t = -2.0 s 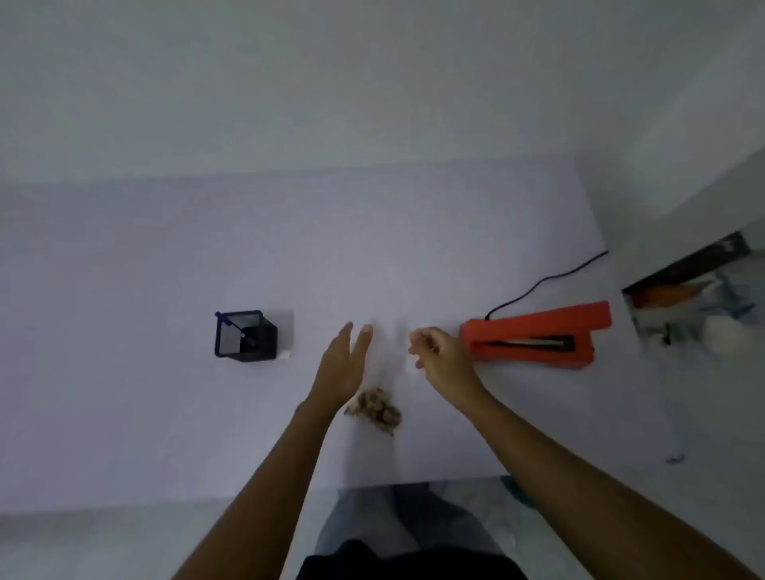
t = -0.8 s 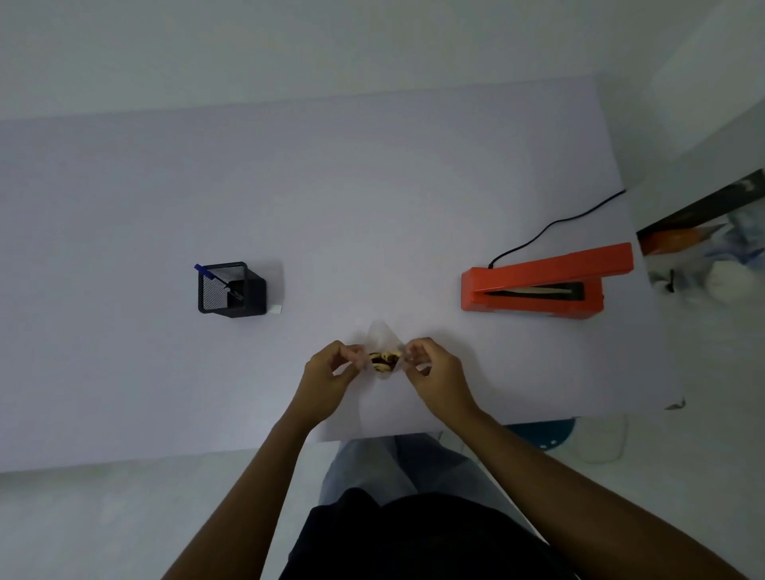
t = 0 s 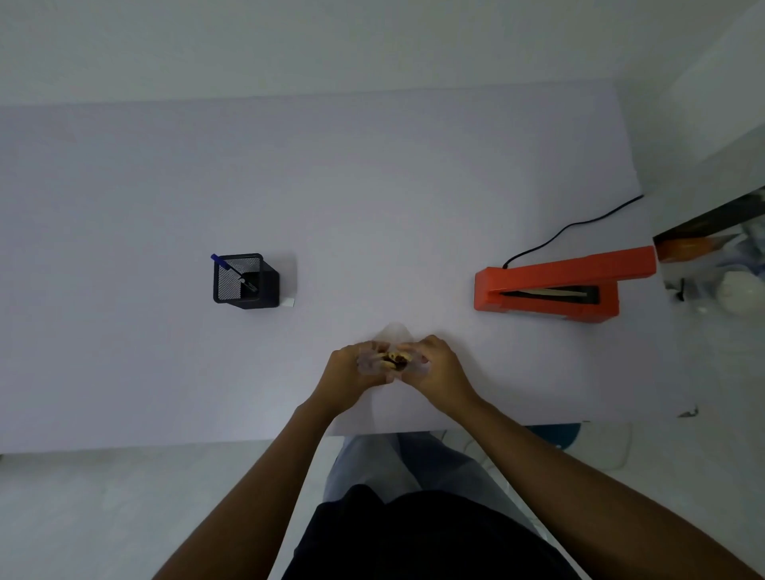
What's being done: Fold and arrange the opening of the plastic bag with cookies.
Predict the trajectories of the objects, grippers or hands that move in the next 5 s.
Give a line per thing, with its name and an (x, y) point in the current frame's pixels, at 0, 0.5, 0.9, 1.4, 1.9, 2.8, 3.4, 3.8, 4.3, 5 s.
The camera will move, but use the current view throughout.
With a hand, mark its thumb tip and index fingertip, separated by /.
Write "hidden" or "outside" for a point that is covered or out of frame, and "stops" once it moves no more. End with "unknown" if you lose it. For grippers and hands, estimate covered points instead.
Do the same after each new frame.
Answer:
left hand: (393, 372)/(386, 353) (391, 365)/(390, 358) (383, 359)/(391, 354) (388, 357)/(391, 350) (374, 355)/(377, 354) (364, 352)/(366, 356) (366, 346)/(353, 355) (365, 345)/(348, 356) (364, 346)/(341, 358) (359, 343)/(363, 347)
right hand: (395, 368)/(401, 351) (402, 368)/(405, 357) (405, 359)/(402, 351) (399, 363)/(400, 344) (407, 356)/(402, 353) (410, 358)/(408, 359) (405, 357)/(408, 363) (404, 354)/(409, 365) (402, 355)/(411, 365) (409, 357)/(418, 372)

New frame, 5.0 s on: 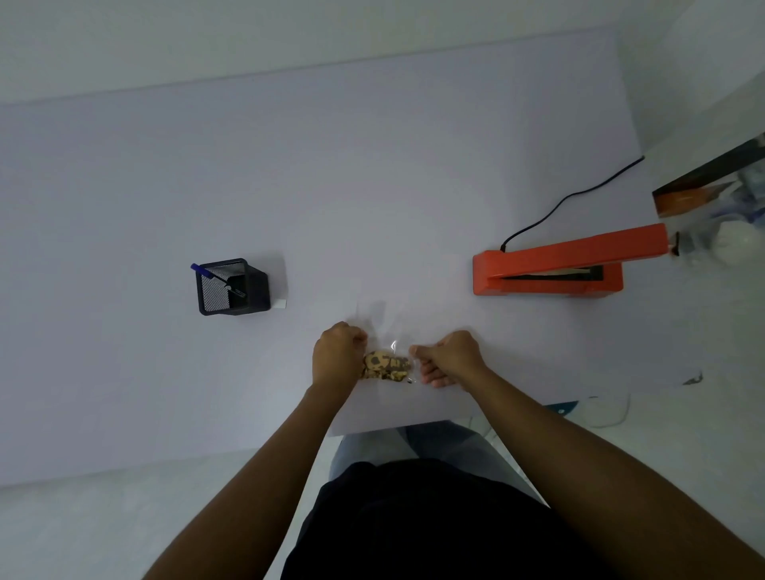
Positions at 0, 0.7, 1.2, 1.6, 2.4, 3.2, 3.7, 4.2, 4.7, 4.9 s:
left hand: (358, 340)/(363, 343) (424, 391)/(398, 344) (435, 409)/(406, 341) (434, 412)/(405, 343) (439, 411)/(407, 343) (435, 411)/(406, 343) (436, 411)/(406, 343) (434, 413)/(406, 343) (436, 411)/(405, 343) (432, 404)/(405, 344)
right hand: (411, 349)/(421, 364) (426, 329)/(427, 344) (403, 313)/(394, 328) (412, 280)/(403, 293) (382, 270)/(374, 283) (375, 272)/(365, 287) (365, 296)/(358, 313) (426, 280)/(421, 291) (389, 344)/(400, 328) (398, 330)/(399, 331)

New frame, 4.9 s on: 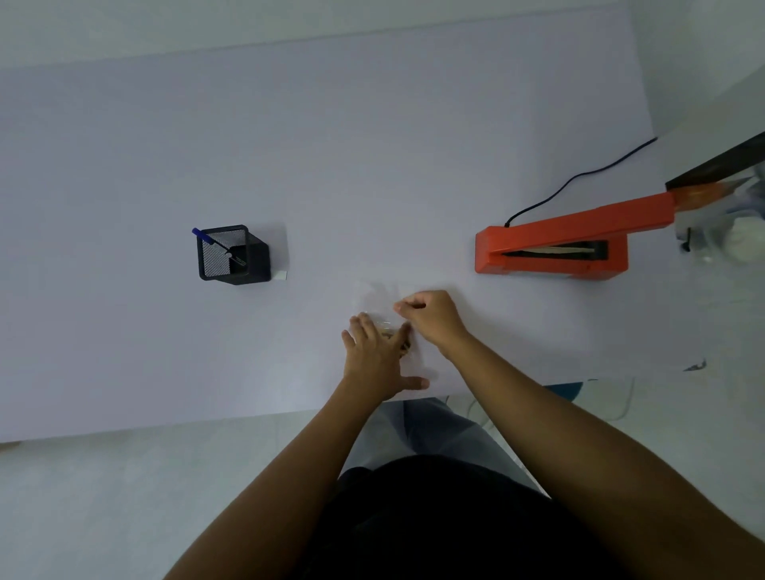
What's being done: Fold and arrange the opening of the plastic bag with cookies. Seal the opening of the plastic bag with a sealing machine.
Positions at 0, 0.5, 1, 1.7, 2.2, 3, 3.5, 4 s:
clear plastic bag of cookies: (386, 321) (388, 322) (458, 315) (559, 286) (558, 284) (559, 290) stops
left hand: (428, 379)/(404, 320) (368, 311)/(373, 308) (442, 294)/(449, 304) (545, 265)/(546, 282) (539, 264)/(542, 269) (531, 263)/(529, 274) (533, 256)/(533, 272) (537, 258)/(530, 274)
right hand: (397, 305)/(399, 307) (405, 310)/(404, 308) (493, 301)/(484, 302) (587, 271)/(578, 275) (594, 266)/(585, 269) (588, 266)/(584, 276) (585, 264)/(580, 273) (583, 270)/(578, 279)

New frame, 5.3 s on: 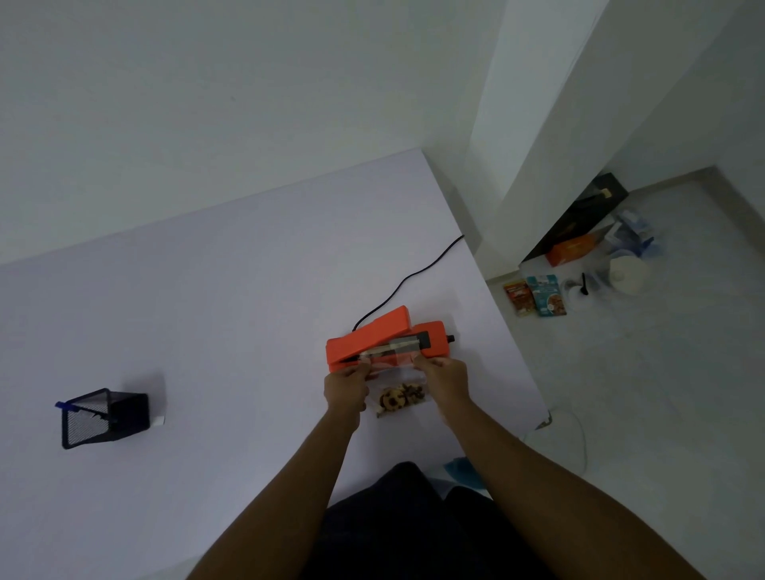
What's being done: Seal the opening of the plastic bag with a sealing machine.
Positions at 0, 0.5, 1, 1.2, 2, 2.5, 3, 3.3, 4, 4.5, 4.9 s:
right hand: (413, 357)/(416, 371) (413, 357)/(414, 366) (413, 353)/(415, 365) (424, 343)/(422, 365) (419, 318)/(431, 328) (435, 324)/(443, 340) stops

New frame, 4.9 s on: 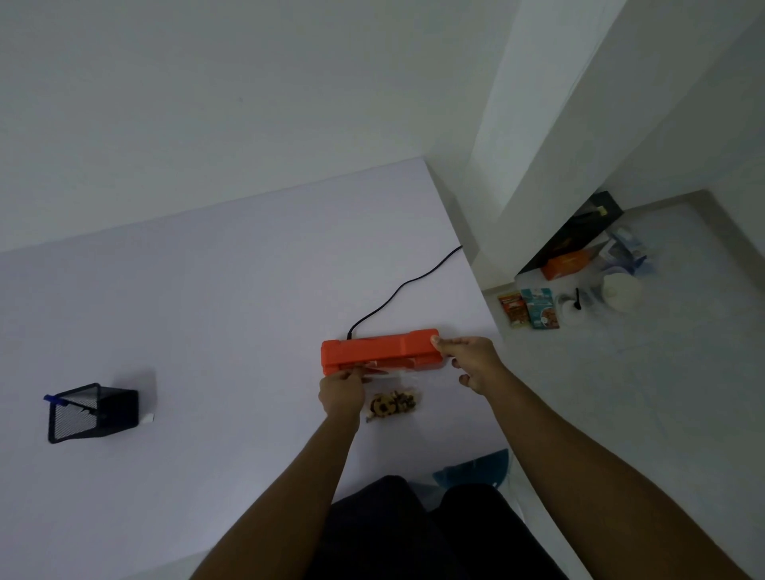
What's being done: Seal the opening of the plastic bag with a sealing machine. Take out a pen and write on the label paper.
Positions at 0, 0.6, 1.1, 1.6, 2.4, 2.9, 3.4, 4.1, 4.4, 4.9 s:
clear plastic bag of cookies: (390, 395) (390, 393) (389, 393) (388, 386) (401, 364) (292, 416) (240, 421) (239, 411) stops
blue pen: (71, 404) (71, 404) (71, 404) (71, 404) (71, 404) (71, 404) (71, 404) (65, 402) (62, 401) (70, 375)
left hand: (357, 373)/(363, 382) (357, 365)/(362, 377) (358, 365)/(359, 374) (359, 362)/(365, 372) (376, 356)/(382, 356) (268, 403)/(277, 405) (201, 395)/(206, 402) (45, 399)/(41, 405) (51, 421)/(59, 426) (30, 418)/(40, 431)
right hand: (431, 337)/(439, 347) (414, 324)/(417, 325) (406, 336)/(399, 323) (424, 360)/(430, 335) (430, 361)/(429, 339) (327, 441)/(324, 420) (270, 422)/(269, 421) (90, 400)/(91, 398) (76, 414)/(78, 413) (77, 393)/(69, 364)

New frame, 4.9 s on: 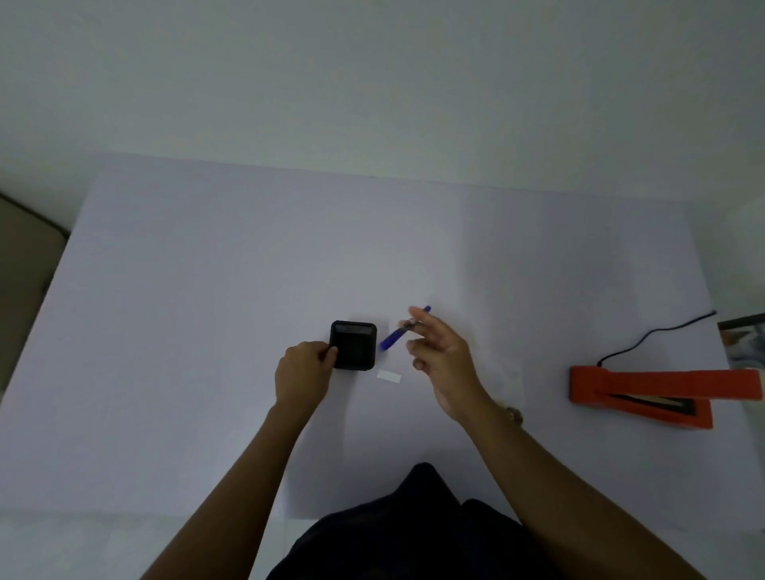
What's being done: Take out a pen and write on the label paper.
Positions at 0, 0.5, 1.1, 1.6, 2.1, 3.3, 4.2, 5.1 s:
blue pen: (406, 328) (433, 362) (440, 354) (471, 363) (445, 372) (437, 362) (408, 387) (410, 390)
blue pen cap: (390, 342) (404, 386) (411, 374) (397, 375) hidden hidden hidden hidden
left hand: (331, 347)/(330, 361) (418, 388)/(401, 396) (414, 378)/(398, 394) (396, 366)/(388, 394) (347, 387)/(345, 398) (374, 384)/(382, 369) (376, 413)/(379, 409) (381, 397)/(381, 401)
right hand: (409, 346)/(407, 317) (422, 339)/(420, 364) (429, 345)/(422, 359) (467, 353)/(454, 360) (437, 361)/(430, 378) (431, 345)/(414, 355) (390, 378)/(387, 381) (395, 384)/(399, 401)

